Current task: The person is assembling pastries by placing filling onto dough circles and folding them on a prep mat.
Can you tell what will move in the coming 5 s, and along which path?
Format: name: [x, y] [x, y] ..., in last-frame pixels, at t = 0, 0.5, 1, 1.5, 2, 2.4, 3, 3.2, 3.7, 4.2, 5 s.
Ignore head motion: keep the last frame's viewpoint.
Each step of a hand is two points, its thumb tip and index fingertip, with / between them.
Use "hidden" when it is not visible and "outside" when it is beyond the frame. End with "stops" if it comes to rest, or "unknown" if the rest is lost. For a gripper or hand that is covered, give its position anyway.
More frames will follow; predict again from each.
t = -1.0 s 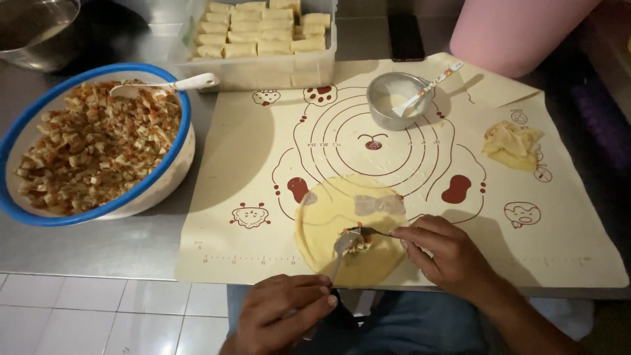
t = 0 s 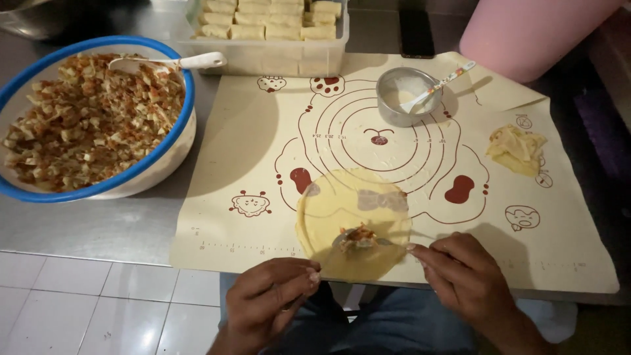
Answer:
metal spoon: [333, 253] [332, 252] [316, 241] [322, 252] [291, 239] [317, 238] [308, 243] [319, 242] [174, 209] [120, 148] hidden
metal fork: [396, 245] [395, 242] [393, 248] [388, 239] [393, 242] [373, 260] [399, 242] [412, 233] [315, 158] [156, 152] [138, 155]
left hand: [314, 290]/[314, 281] [315, 286]/[317, 276] [285, 278]/[287, 269] [284, 283]/[293, 272] [250, 264]/[252, 257] [285, 257]/[288, 250] [273, 271]/[275, 263] [286, 275]/[291, 267] [182, 253]/[179, 251] [125, 175]/[141, 151] [403, 216]/[419, 219]
right hand: [422, 261]/[413, 245] [426, 257]/[415, 242] [422, 260]/[412, 248] [420, 255]/[409, 240] [421, 261]/[412, 245] [398, 275]/[387, 260] [427, 264]/[416, 246] [448, 257]/[437, 241] [352, 198]/[344, 173] [185, 160]/[158, 137] [422, 259]/[436, 234]

